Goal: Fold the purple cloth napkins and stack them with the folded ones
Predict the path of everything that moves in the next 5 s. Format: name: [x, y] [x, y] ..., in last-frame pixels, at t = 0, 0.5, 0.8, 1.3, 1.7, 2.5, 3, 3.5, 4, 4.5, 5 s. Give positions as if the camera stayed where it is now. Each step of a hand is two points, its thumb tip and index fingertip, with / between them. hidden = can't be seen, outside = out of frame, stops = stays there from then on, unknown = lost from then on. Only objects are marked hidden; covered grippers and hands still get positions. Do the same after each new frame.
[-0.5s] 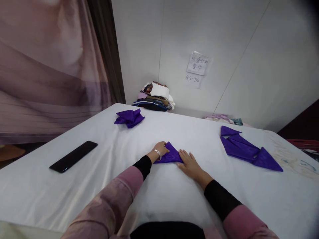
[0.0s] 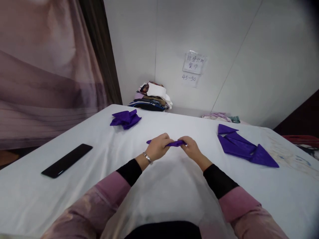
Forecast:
purple cloth napkin: [170, 143] [170, 170] stops
left hand: [170, 146]/[174, 145] [173, 185]/[175, 178] [166, 173]/[169, 166] [176, 168]/[178, 160] [178, 169]/[180, 161] [176, 166]/[179, 161] [176, 166]/[180, 158] [153, 165]/[154, 160] [151, 169]/[152, 166] [155, 170]/[154, 166] [155, 172]/[153, 170]
right hand: [180, 145]/[176, 142] [184, 167]/[176, 163] [185, 169]/[176, 163] [190, 156]/[187, 153] [186, 154]/[183, 149] [186, 153]/[182, 150] [168, 161]/[169, 151] [169, 165]/[170, 154] [171, 164]/[171, 154] [166, 168]/[162, 159] [171, 167]/[167, 159]

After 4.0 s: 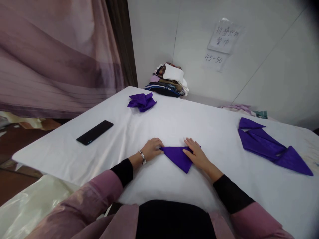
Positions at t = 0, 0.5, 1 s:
right hand: [184, 150]/[183, 141] [178, 152]/[175, 143] [183, 152]/[180, 145]

